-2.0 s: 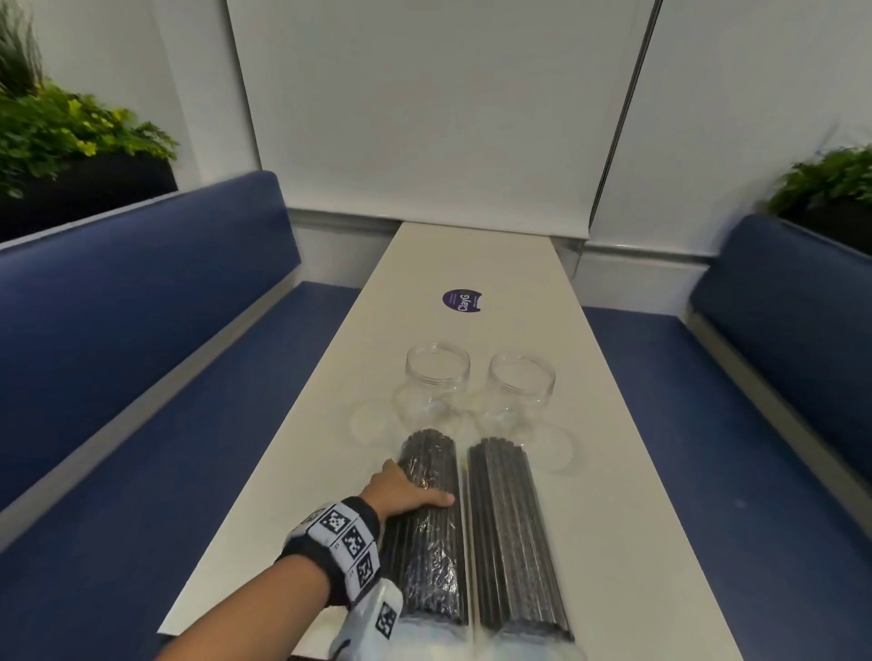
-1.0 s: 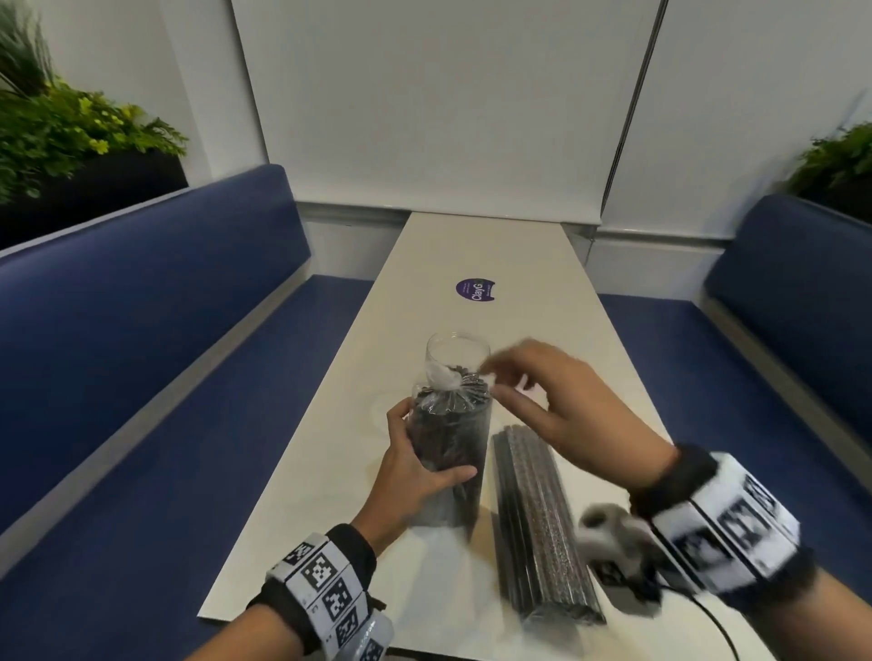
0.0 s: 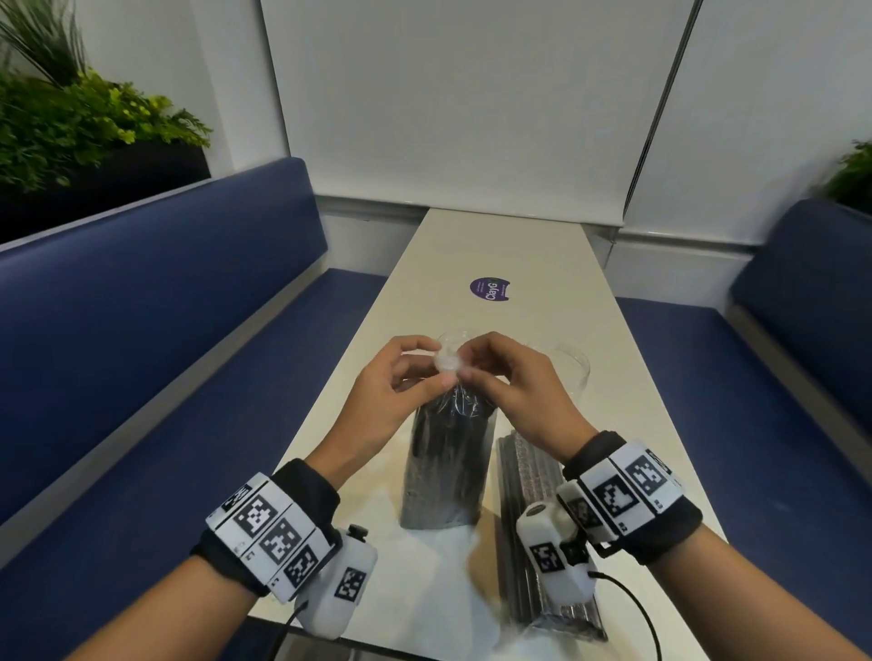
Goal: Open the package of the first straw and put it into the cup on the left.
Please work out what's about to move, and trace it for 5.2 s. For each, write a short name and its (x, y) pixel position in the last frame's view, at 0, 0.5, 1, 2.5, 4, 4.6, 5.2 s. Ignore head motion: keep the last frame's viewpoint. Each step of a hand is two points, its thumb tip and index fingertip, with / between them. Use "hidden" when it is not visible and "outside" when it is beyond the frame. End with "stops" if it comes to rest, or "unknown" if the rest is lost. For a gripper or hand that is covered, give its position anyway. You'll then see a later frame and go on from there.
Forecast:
bundle of thin black straws: (448, 457) (449, 464) (448, 467) (442, 465) (441, 449) (442, 444) (442, 407)
clear plastic straw bag: (448, 447) (449, 454) (448, 458) (443, 451) (441, 460) (443, 497) (443, 467)
left hand: (450, 377)/(444, 354) (430, 357)/(448, 363) (435, 353)/(453, 354) (463, 442)/(429, 358) (458, 483)/(432, 404) (452, 480)/(441, 435) (462, 415)/(454, 387)
right hand: (458, 370)/(457, 359) (458, 368)/(458, 366) (438, 358)/(453, 377) (429, 462)/(443, 394) (427, 456)/(457, 397) (431, 486)/(446, 443) (438, 448)/(443, 385)

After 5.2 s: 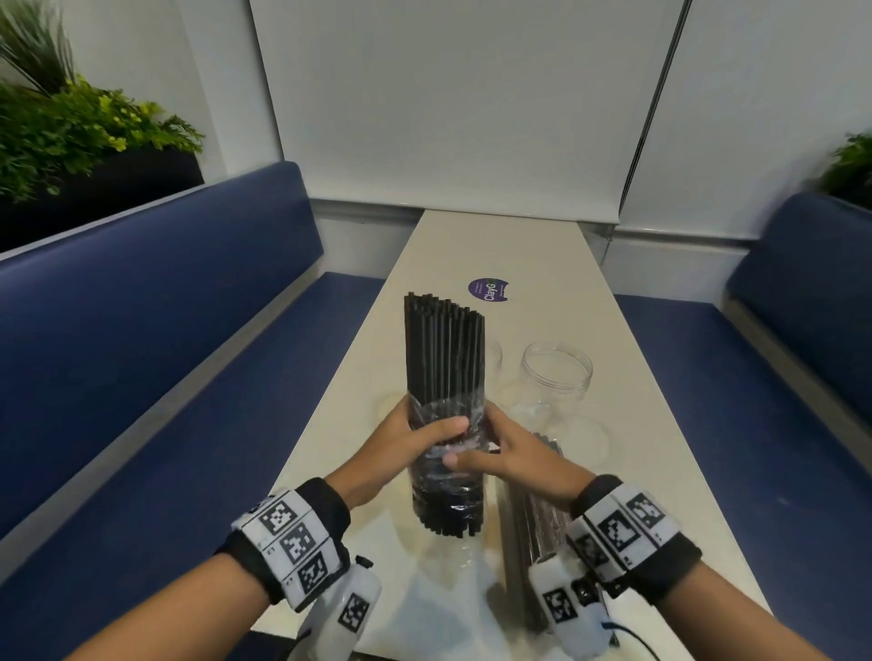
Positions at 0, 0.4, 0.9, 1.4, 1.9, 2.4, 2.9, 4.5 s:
bundle of thin black straws: (446, 413) (451, 385) (488, 263) (475, 306) (468, 352) (469, 357) (469, 357) hidden
clear plastic straw bag: (448, 474) (445, 437) (496, 238) (480, 262) (471, 268) (464, 223) (434, 246) (432, 496)
left hand: (466, 421)/(457, 392) (451, 346)/(438, 350) (451, 299)/(461, 290) (476, 318)/(460, 270) (471, 290)/(467, 279) (443, 236)/(451, 232) (395, 203)/(398, 161) unknown
right hand: (443, 455)/(446, 391) (461, 439)/(431, 361) (483, 295)/(485, 255) (467, 299)/(466, 279) (471, 290)/(474, 282) (494, 252)/(494, 248) (476, 212)/(489, 189) unknown

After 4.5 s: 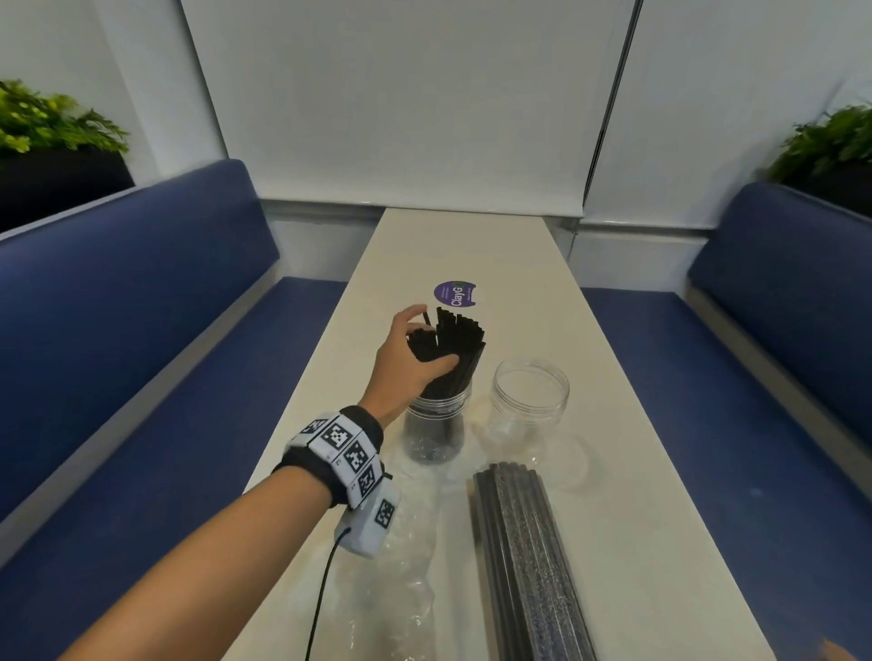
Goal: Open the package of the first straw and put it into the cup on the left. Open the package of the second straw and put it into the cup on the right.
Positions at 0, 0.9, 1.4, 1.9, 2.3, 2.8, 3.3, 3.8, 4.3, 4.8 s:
bundle of thin black straws: hidden hidden hidden hidden (431, 375) (432, 375) (433, 376) (434, 377) (441, 381) (451, 394)

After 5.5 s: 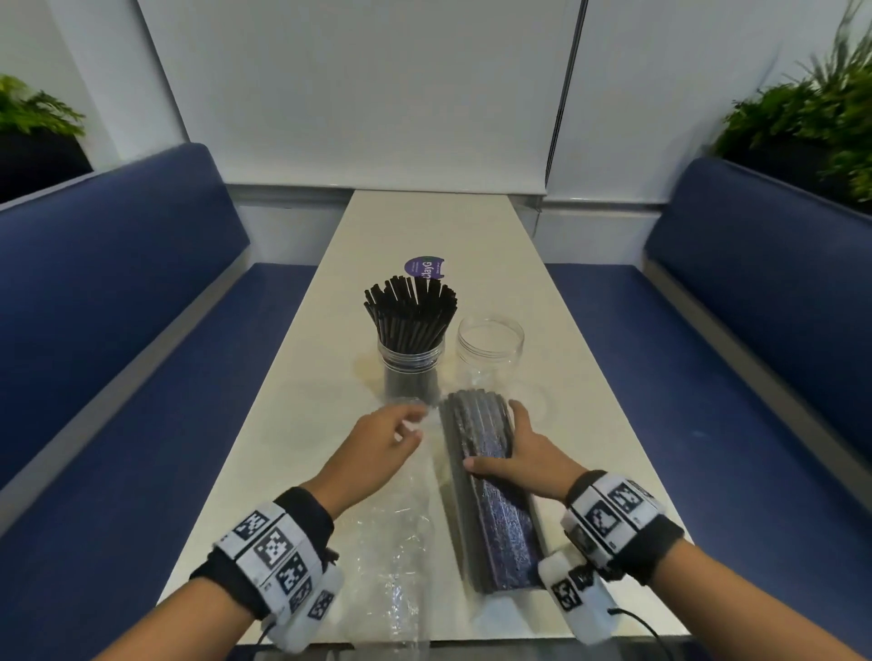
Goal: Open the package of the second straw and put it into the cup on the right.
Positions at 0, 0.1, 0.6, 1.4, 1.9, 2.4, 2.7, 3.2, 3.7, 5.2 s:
wrapped pack of thick black straws: (490, 491) (495, 489) (494, 480) (490, 485) (493, 489) (495, 492) (496, 491) (496, 479) (501, 481) (528, 460)
left hand: (419, 427)/(430, 410) (435, 395)/(438, 374) (493, 408)/(496, 378) (484, 391)/(495, 370) (489, 408)/(487, 390) (499, 409)/(489, 383) (496, 400)/(481, 376) (491, 399)/(482, 363) (501, 390)/(509, 378) (547, 446)/(504, 350)
right hand: (462, 463)/(505, 397) (467, 473)/(510, 376) (480, 495)/(510, 388) (493, 391)/(498, 395) (494, 392)/(497, 394) (506, 372)/(504, 377) (494, 388)/(481, 376) (544, 325)/(540, 323) (511, 359)/(518, 327) (523, 463)/(533, 381)

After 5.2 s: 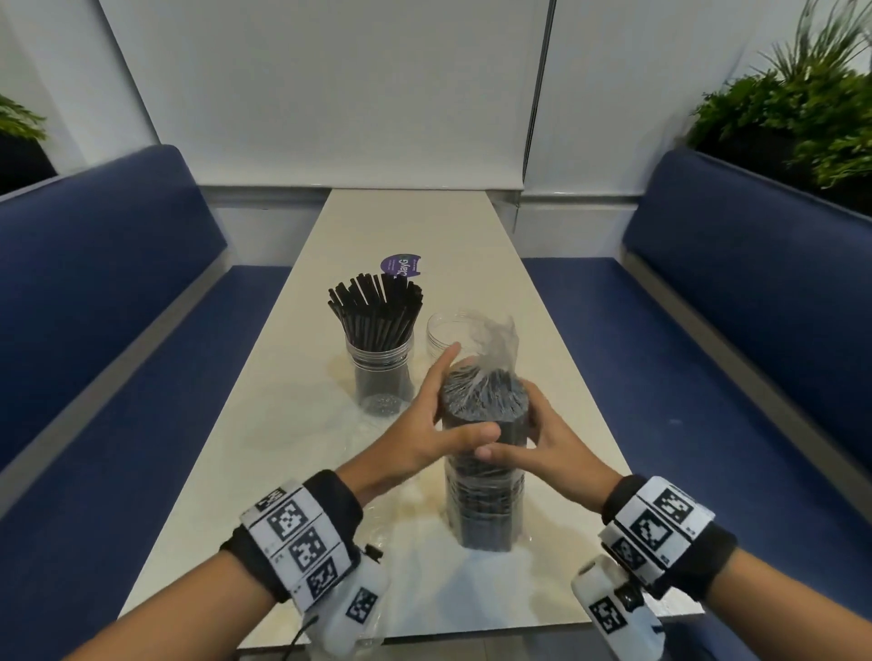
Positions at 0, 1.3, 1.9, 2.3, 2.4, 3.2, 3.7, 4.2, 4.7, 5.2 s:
wrapped pack of thick black straws: (485, 454) (486, 449) (486, 453) (486, 450) (486, 449) (544, 325) (477, 251) (466, 285) (467, 317) (464, 329)
left hand: (501, 439)/(463, 345) (498, 499)/(471, 405) (506, 497)/(478, 422) (500, 527)/(488, 444) (497, 520)/(493, 448) (495, 359)/(514, 247) (497, 276)/(478, 211) (492, 261)/(487, 235) (492, 282)/(476, 248) (465, 257)/(455, 269)
right hand: (481, 456)/(494, 375) (481, 500)/(487, 427) (483, 521)/(489, 441) (477, 533)/(476, 467) (477, 533)/(479, 456) (535, 285)/(511, 305) (510, 166)/(494, 192) (464, 220)/(480, 216) (461, 262)/(477, 253) (468, 255)/(465, 256)

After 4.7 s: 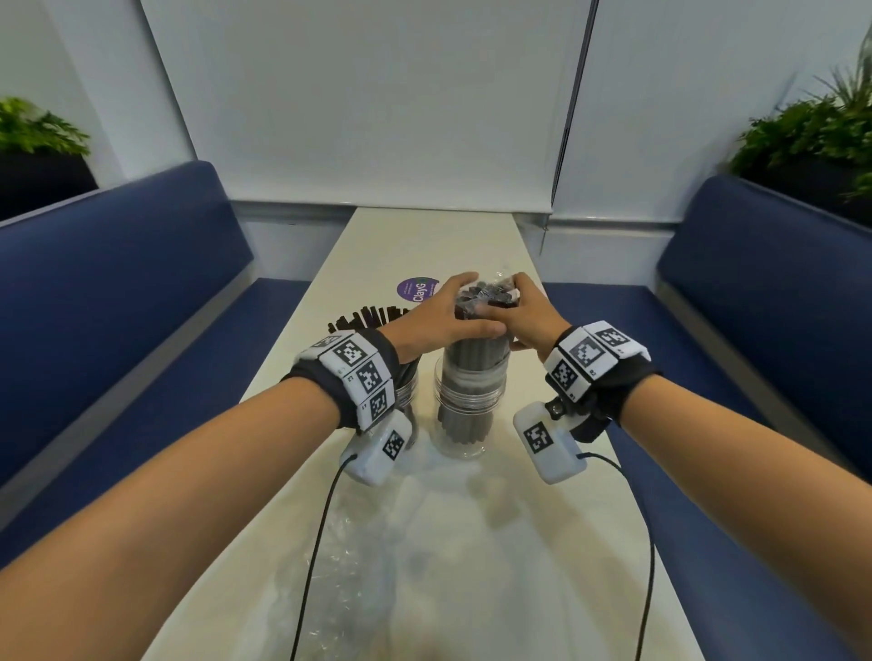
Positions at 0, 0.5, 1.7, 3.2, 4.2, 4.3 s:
wrapped pack of thick black straws: (474, 361) (471, 374) (474, 368) (474, 381) (464, 384) (464, 385)
left hand: (503, 327)/(489, 286) (475, 296)/(465, 308) (504, 349)/(479, 288) (493, 359)/(478, 298) (447, 281)/(461, 294) (443, 282)/(456, 294)
right hand: (470, 302)/(490, 291) (479, 293)/(477, 293) (477, 284)/(478, 305) (481, 317)/(486, 313) (436, 348)/(452, 309) (435, 344)/(446, 311)

